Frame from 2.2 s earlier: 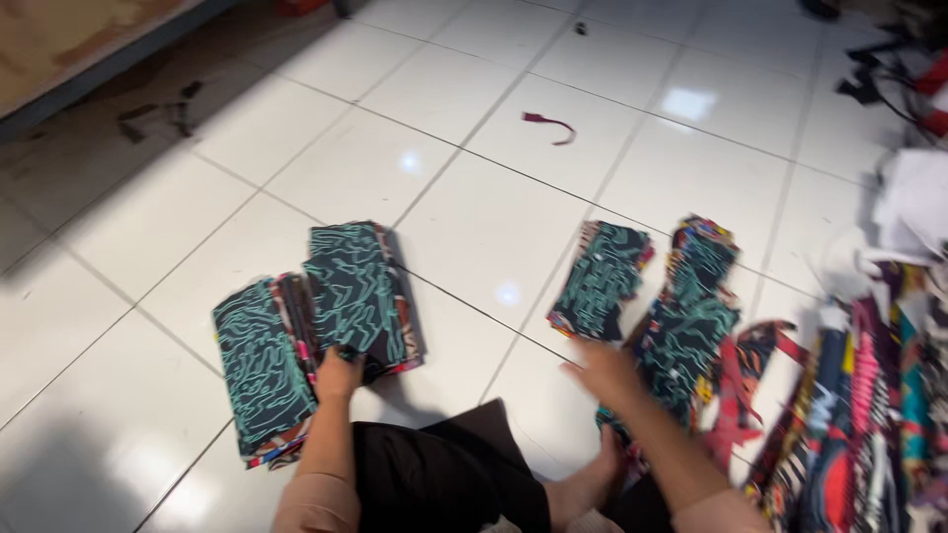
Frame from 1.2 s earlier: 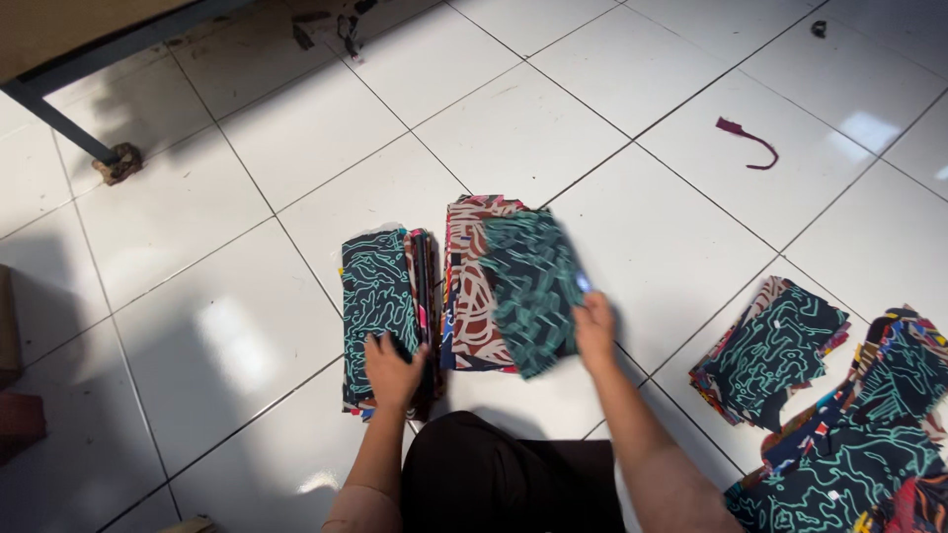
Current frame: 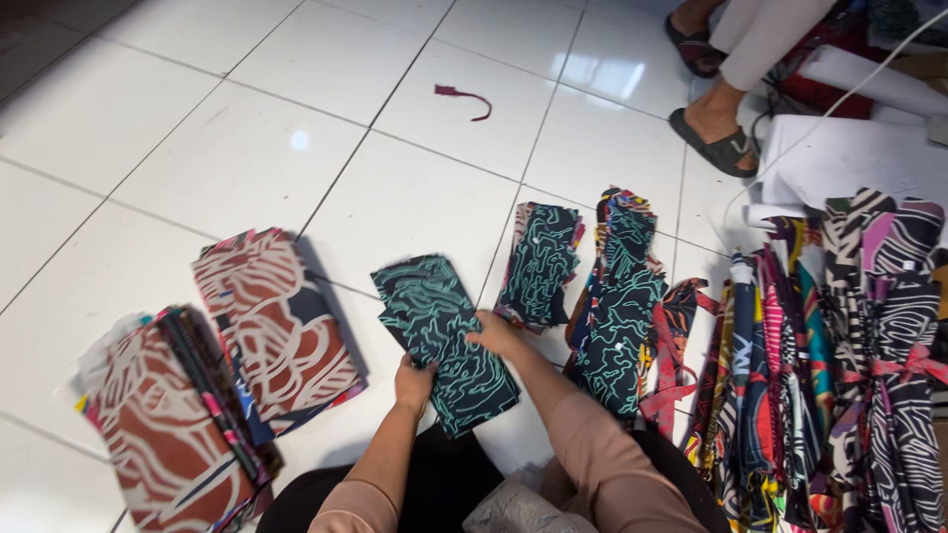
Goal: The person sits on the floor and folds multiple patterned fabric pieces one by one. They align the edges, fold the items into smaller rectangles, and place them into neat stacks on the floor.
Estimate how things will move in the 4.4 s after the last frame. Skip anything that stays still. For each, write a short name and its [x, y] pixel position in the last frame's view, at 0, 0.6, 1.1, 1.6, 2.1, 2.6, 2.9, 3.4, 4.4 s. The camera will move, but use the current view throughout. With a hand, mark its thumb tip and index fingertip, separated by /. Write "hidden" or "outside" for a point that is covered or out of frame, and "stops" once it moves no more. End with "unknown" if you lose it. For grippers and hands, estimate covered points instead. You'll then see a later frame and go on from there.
teal-patterned dark fabric bundle: [444, 343] [434, 343] [423, 321] [431, 318] stops
small teal-patterned fabric piece: [542, 264] [540, 257] [452, 347] [447, 335] [456, 345] stops
short teal-patterned fabric panel: [615, 348] [615, 348] [615, 348] [615, 348] [615, 348] [614, 353] [615, 357] [595, 405] [444, 420]
long teal-patterned fabric strip: [625, 281] [625, 281] [625, 281] [625, 281] [625, 281] [625, 281] [625, 281] [625, 281] [612, 315]
left hand: [434, 364]/[416, 351] [417, 363]/[396, 346] [416, 354]/[392, 339] [494, 370]/[493, 351] [573, 367]/[562, 335] [608, 370]/[595, 366] [609, 388]/[604, 378] [578, 403]/[578, 395] [442, 431]/[447, 412]
right hand: [463, 329]/[463, 318] [529, 272]/[529, 263] [430, 387]/[429, 368] [643, 303]/[659, 289] [621, 291]/[625, 283] [639, 276]/[640, 274] [609, 293]/[626, 282] [606, 304]/[635, 291] [589, 357]/[604, 360]

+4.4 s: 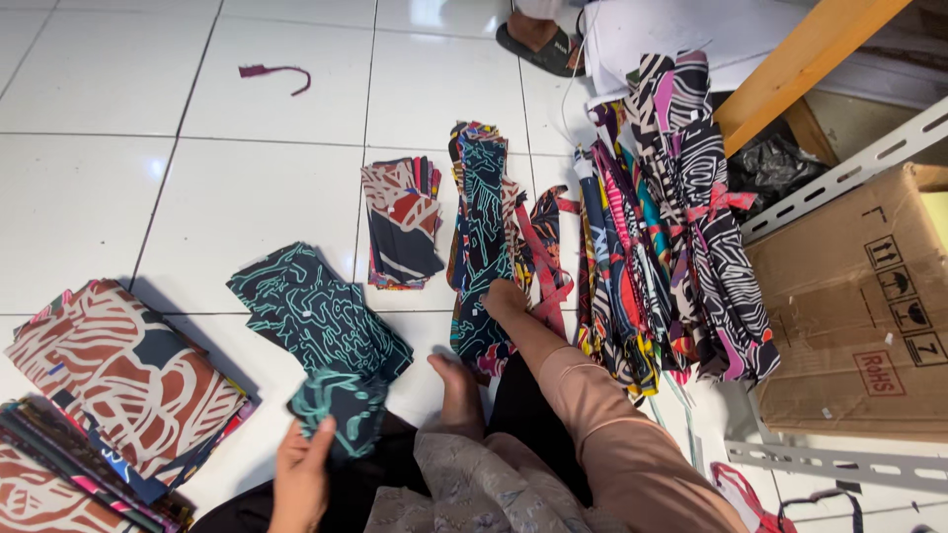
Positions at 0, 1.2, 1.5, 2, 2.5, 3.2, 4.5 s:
teal-patterned dark fabric bundle: [311, 314] [311, 314] [311, 314] [311, 314] [311, 314] [311, 314] [315, 344]
long teal-patterned fabric strip: [483, 252] [490, 260] [490, 262] [492, 267] [489, 265] [461, 340] [316, 346]
left hand: [332, 420]/[335, 401] [496, 326]/[492, 325] [495, 328]/[492, 326] [483, 310]/[478, 300] [491, 283]/[485, 292] [460, 420]/[444, 423] [296, 369]/[303, 356]
right hand: [480, 297]/[495, 294] [498, 285]/[509, 286] [488, 297]/[495, 293] [501, 280]/[501, 278] [521, 273]/[504, 260] [444, 247]/[435, 239] [344, 349]/[334, 354]

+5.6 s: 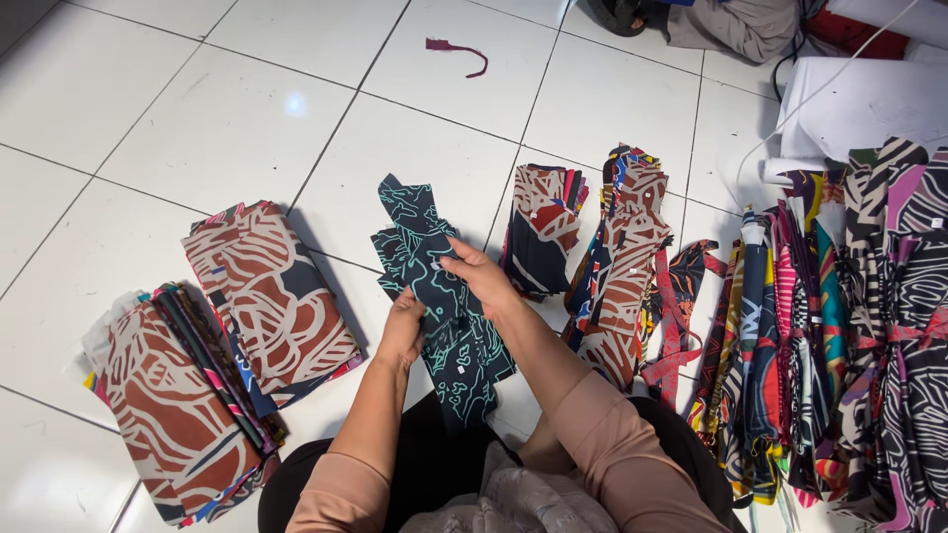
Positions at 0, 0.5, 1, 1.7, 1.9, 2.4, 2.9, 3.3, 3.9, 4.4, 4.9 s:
teal-patterned dark fabric bundle: [441, 308] [436, 303] [436, 303] [433, 295] [426, 302] [426, 308] [390, 303] [623, 417] [643, 456] [632, 462] [656, 469]
short teal-patterned fabric panel: hidden [348, 335] [386, 398] [442, 311] hidden hidden hidden hidden hidden hidden hidden
red fabric tie strip: hidden hidden hidden [669, 352] [669, 352] [669, 352] [652, 308] [535, 412] [705, 495] [655, 431] [686, 402]
left hand: [424, 297]/[429, 280] [363, 352]/[353, 330] [350, 354]/[355, 343] [417, 311]/[394, 311] [427, 320]/[410, 323] [434, 321]/[419, 319] [392, 298]/[386, 286] [618, 411]/[615, 388] [639, 442]/[621, 424] [597, 451]/[602, 439] outside/[691, 499]
right hand: [444, 265]/[435, 247] [435, 327]/[420, 311] [420, 445]/[409, 423] [467, 326]/[479, 299] [456, 327]/[475, 295] [531, 307]/[527, 303] [646, 305]/[639, 300] [610, 410]/[591, 393] [720, 504]/[716, 494] [660, 420]/[655, 419] [685, 399]/[682, 404]

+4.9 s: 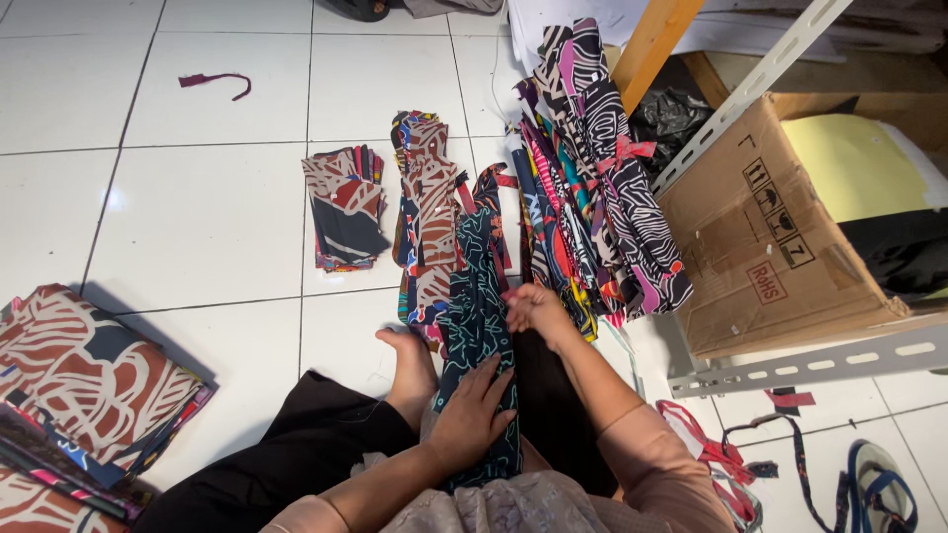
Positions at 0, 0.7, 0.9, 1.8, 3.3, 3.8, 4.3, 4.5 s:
red fabric tie strip: [511, 298] [440, 331] [426, 329] [468, 324] [474, 329] [488, 321] [491, 330] [480, 320]
left hand: [515, 409]/[510, 364] [430, 360]/[437, 356] [407, 332]/[405, 331] [481, 326]/[488, 324] [450, 330]/[453, 326] [472, 315]/[482, 321] [483, 329]/[481, 326] [484, 330]/[482, 331]
right hand: [509, 296]/[509, 300] [460, 327]/[464, 323] [465, 328]/[467, 324] [489, 324]/[485, 308] [512, 331]/[523, 329] [510, 341]/[516, 337] [503, 334]/[516, 346] [479, 313]/[486, 326]

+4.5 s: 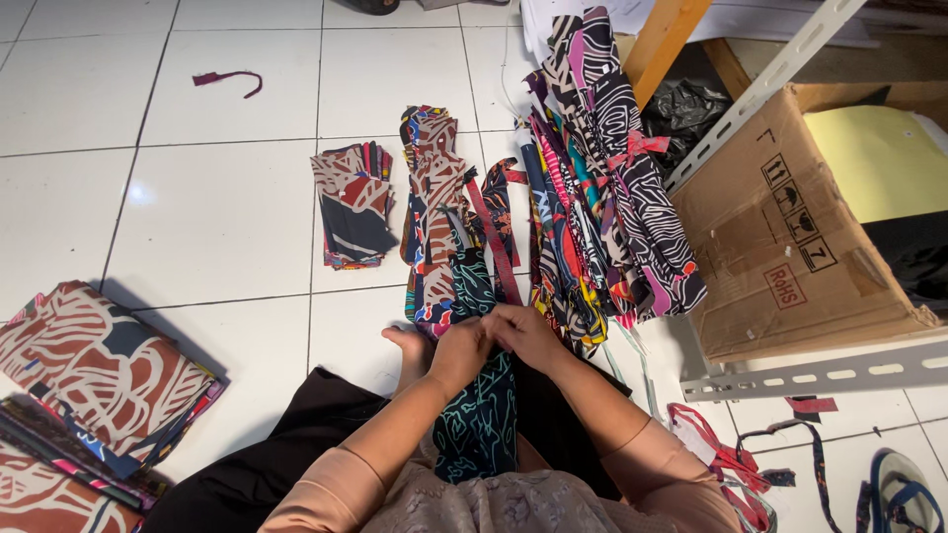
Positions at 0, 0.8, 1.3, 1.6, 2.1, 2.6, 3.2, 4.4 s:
teal-patterned dark fabric bundle: [476, 370] [476, 370] [476, 370] [476, 370] [476, 370] [388, 295] [566, 111] [612, 109]
red fabric tie strip: [489, 326] [475, 307] [491, 311] [494, 317] [485, 328] [409, 295] [590, 134] [625, 113]
left hand: [492, 336]/[491, 336] [480, 328]/[463, 284] [482, 338]/[478, 316] [491, 345]/[488, 332] [469, 342]/[469, 341] [361, 240]/[359, 226] [447, 259]/[416, 223] [376, 372]/[379, 353]
right hand: [487, 319]/[495, 332] [493, 334]/[490, 326] [496, 334]/[497, 334] [499, 328]/[497, 335] [496, 331]/[504, 315] [439, 374]/[423, 318] [610, 216]/[620, 159] [599, 177]/[626, 135]

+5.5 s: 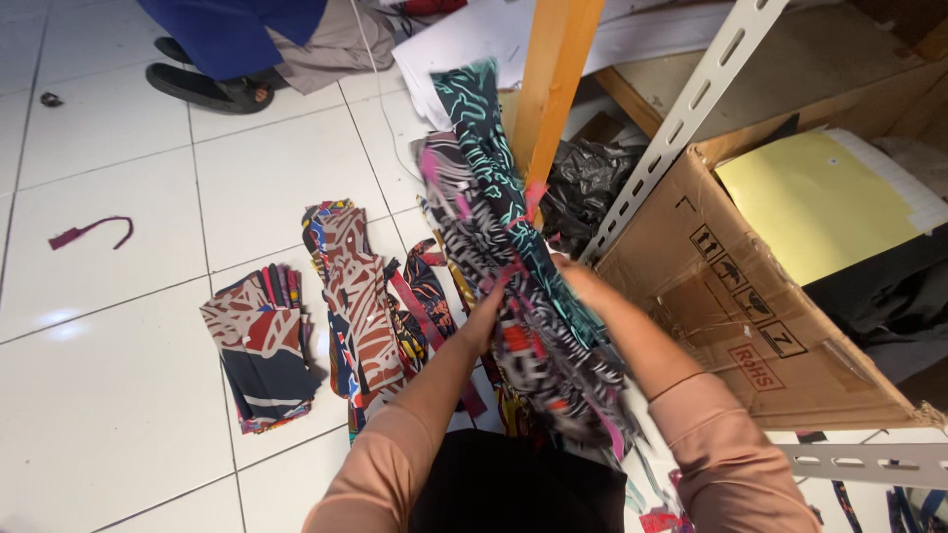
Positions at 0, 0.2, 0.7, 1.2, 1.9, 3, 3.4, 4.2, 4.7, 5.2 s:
teal-patterned dark fabric bundle: [518, 215] [530, 232] [533, 217] [526, 233] hidden hidden hidden hidden [522, 302] [522, 302]
red fabric tie strip: [533, 200] [525, 216] [503, 149] [507, 169] hidden hidden hidden hidden hidden [545, 203]
black, white and purple tied fabric bundle: [511, 289] [515, 287] [482, 187] [487, 217] stops
left hand: [494, 277]/[480, 282] [496, 264]/[476, 251] [503, 226]/[479, 214] [454, 294]/[433, 262] outside outside outside outside outside outside
right hand: [546, 261]/[542, 255] [532, 272]/[536, 240] [515, 239]/[517, 162] [501, 250]/[517, 165] outside outside outside [225, 529]/[235, 513] outside outside/[252, 495]

